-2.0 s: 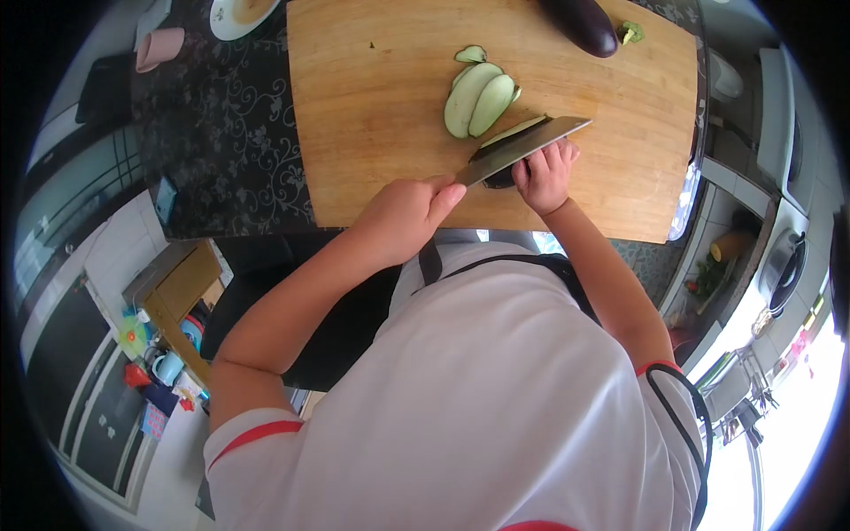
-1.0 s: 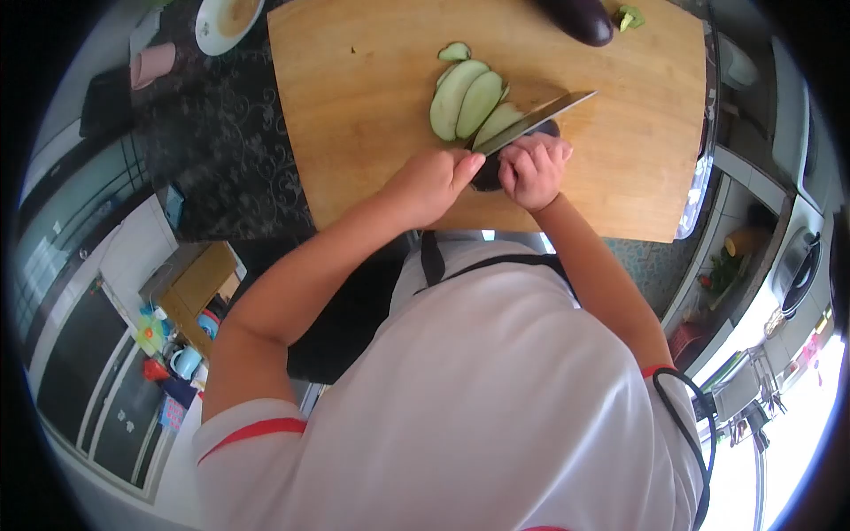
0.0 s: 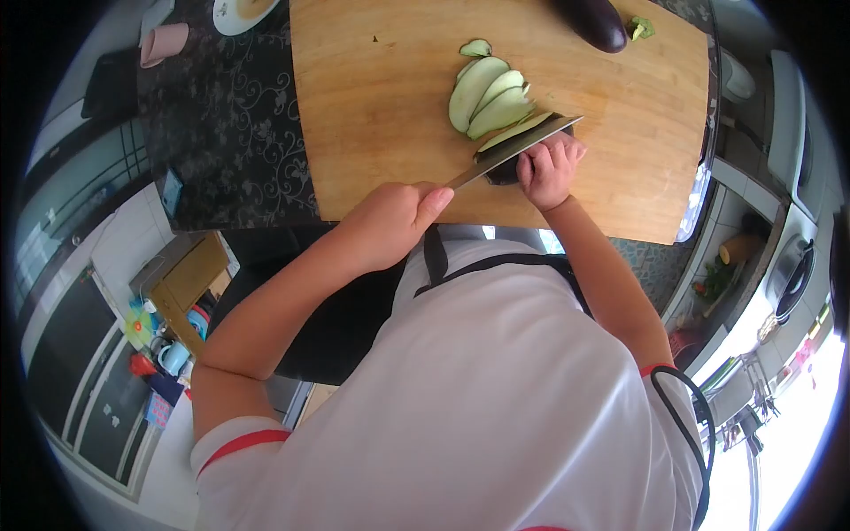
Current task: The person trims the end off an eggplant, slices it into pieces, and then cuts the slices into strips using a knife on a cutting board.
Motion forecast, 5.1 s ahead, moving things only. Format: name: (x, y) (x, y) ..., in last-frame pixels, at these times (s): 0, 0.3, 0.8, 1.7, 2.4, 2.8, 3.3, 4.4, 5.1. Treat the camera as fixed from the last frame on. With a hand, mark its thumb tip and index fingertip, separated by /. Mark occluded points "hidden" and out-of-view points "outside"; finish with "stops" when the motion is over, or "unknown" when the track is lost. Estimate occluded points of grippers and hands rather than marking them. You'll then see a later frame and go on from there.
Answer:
steel cleaver knife: (515, 147) (537, 123) (538, 135) (523, 113) (528, 146) (518, 149) (525, 127) (538, 145) (537, 135)
left hand: (453, 190)/(436, 213) (490, 154)/(472, 174) (478, 171)/(450, 197) (465, 161)/(458, 180) (470, 179)/(444, 206) (473, 176)/(444, 201) (474, 176)/(460, 184) (496, 174)/(462, 197) (492, 178)/(470, 191)

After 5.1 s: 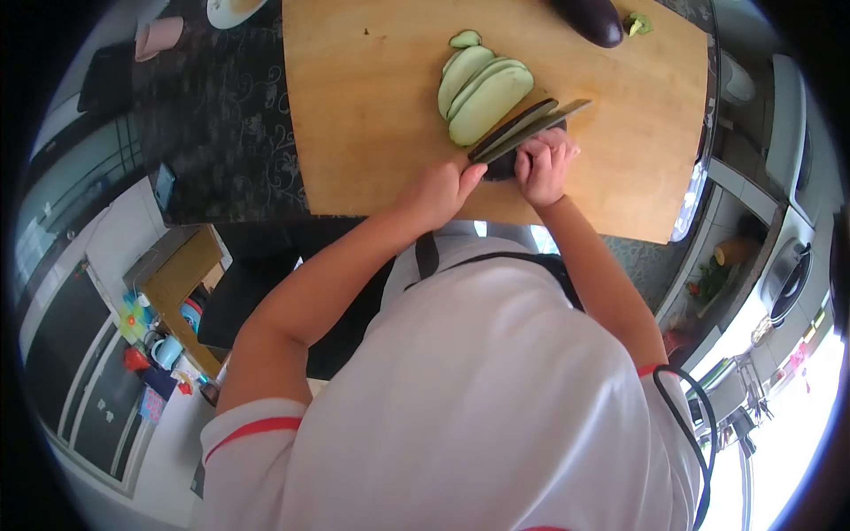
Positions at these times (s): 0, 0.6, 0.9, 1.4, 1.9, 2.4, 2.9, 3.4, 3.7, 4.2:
steel cleaver knife: (529, 130) (526, 158) (529, 149) (559, 129) (552, 129) (521, 148) (518, 119) (530, 155) (534, 152) (527, 150)
left hand: (481, 173)/(459, 186) (455, 215)/(466, 183) (464, 193)/(454, 205) (498, 164)/(481, 183) (493, 162)/(464, 188) (460, 185)/(440, 203) (470, 167)/(462, 170) (461, 199)/(447, 210) (470, 196)/(456, 207) (458, 199)/(436, 219)

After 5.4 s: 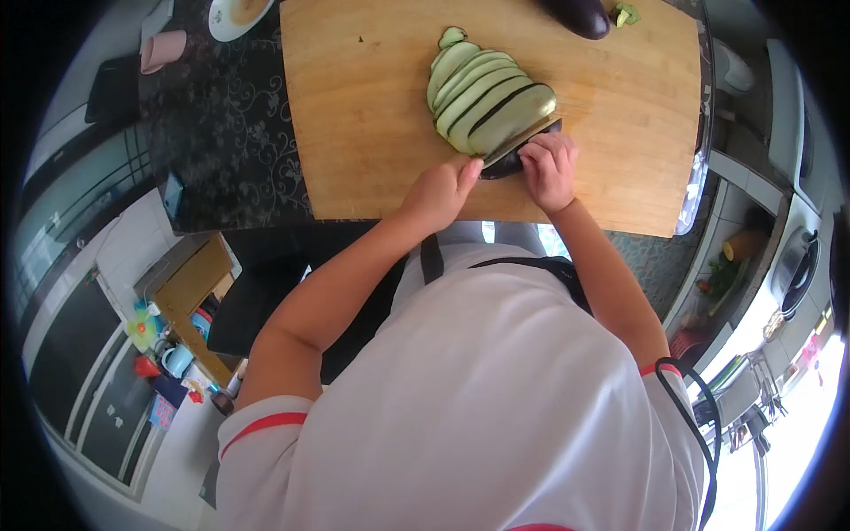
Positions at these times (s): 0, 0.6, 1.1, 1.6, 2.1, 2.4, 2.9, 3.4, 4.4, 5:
steel cleaver knife: (521, 139) (522, 155) (529, 138) (550, 127) (523, 144) (519, 135) (506, 143) (526, 150) (524, 167) (561, 141)
left hand: (479, 164)/(470, 177) (454, 195)/(431, 222) (462, 176)/(432, 213) (498, 159)/(457, 211) (472, 180)/(449, 202) (475, 180)/(466, 196) (447, 187)/(439, 207) (466, 194)/(469, 181) (449, 219)/(459, 209) (509, 177)/(493, 196)
right hand: (518, 155)/(523, 148) (518, 158)/(524, 151) (516, 155)/(521, 148) (518, 154)/(522, 148) (520, 157)/(525, 150) (522, 158)/(528, 153) (524, 157)/(527, 150) (525, 157)/(533, 148) (530, 145)/(553, 145) (531, 146)/(551, 145)

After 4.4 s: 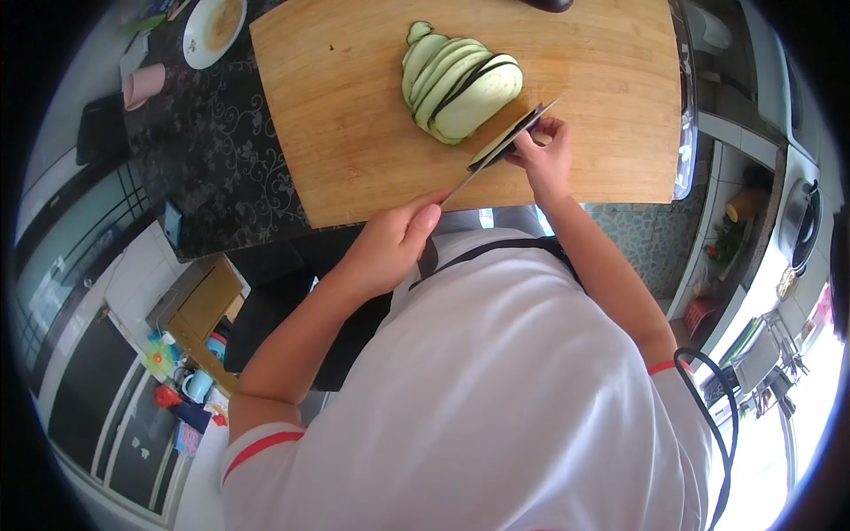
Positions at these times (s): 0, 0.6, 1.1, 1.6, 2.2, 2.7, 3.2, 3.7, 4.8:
steel cleaver knife: (505, 146) (538, 115) (527, 122) (519, 129) (535, 114) (525, 129) (529, 116) (374, 67) (349, 93)
trimmed purple eggplant: (506, 141) (513, 134) (508, 139) (505, 137) (510, 132) (507, 135) (511, 131) (470, 98) (449, 88)
left hand: (435, 208)/(446, 198) (490, 158)/(479, 180) (474, 170)/(462, 193) (460, 181)/(451, 207) (489, 153)/(464, 191) (471, 174)/(454, 198) (478, 158)/(474, 160) (351, 150)/(345, 135) (339, 170)/(328, 142)
right hand: (511, 126)/(536, 123) (513, 126)/(534, 124) (515, 128)/(535, 124) (513, 125)/(533, 122) (516, 124)/(535, 121) (522, 124)/(534, 120) (524, 122)/(537, 120) (477, 148)/(494, 117) (405, 137)/(400, 62)

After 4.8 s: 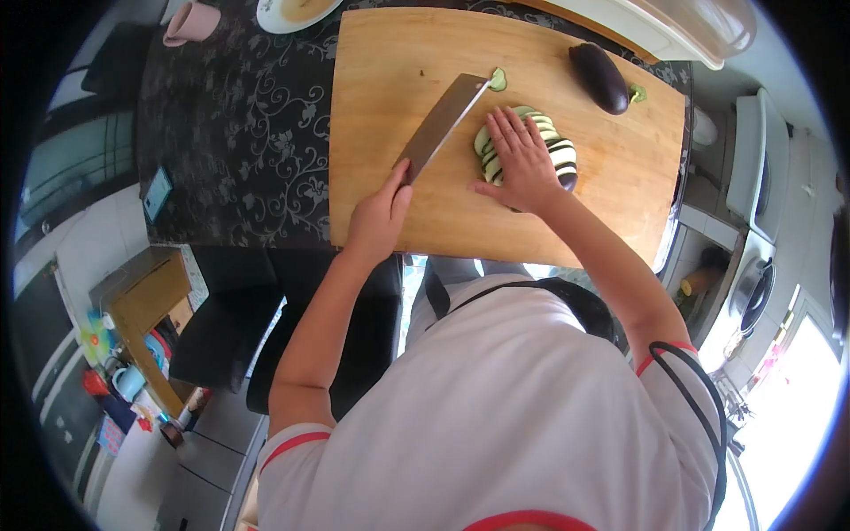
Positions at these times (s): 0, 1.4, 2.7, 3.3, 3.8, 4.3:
steel cleaver knife: (444, 125) (491, 177) (505, 133) (534, 104) (512, 129) (532, 106)
trimmed purple eggplant: (527, 153) (533, 169) (534, 163) stops
left hand: (410, 193)/(403, 162) (448, 240)/(449, 206) (460, 170)/(447, 158) (485, 136)/(474, 132) (464, 162)/(450, 167) (485, 135)/(472, 143)
right hand: (473, 182)/(492, 115) (542, 201)/(567, 156) (507, 144)/(508, 135) stops

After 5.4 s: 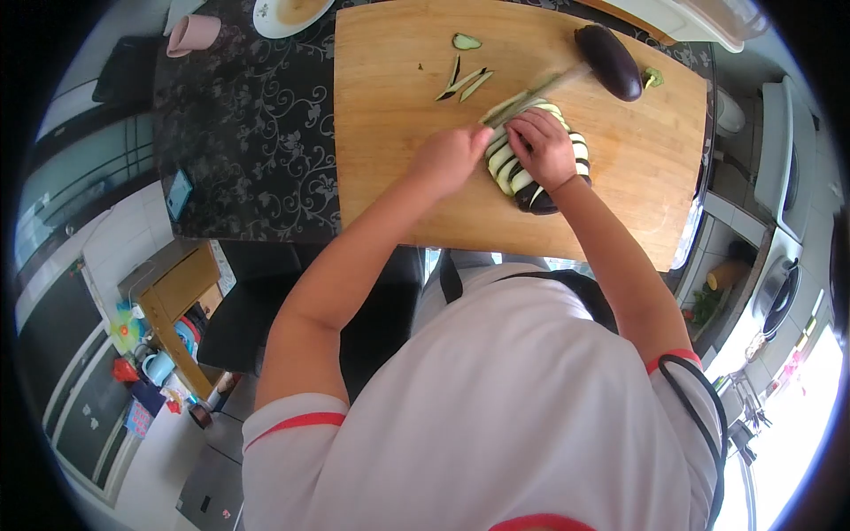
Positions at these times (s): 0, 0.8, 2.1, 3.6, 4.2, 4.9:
steel cleaver knife: (534, 97) (534, 111) (520, 102) (502, 80) (512, 91) (511, 130)
left hand: (484, 130)/(471, 141) (487, 146)/(469, 153) (477, 136)/(465, 156) (452, 129)/(446, 163) (473, 129)/(464, 146) (454, 175)/(452, 174)
right hand: (513, 130)/(514, 124) (514, 133)/(516, 128) (520, 135)/(521, 128) (520, 139)/(523, 134) (499, 122)/(502, 121) (541, 123)/(539, 113)

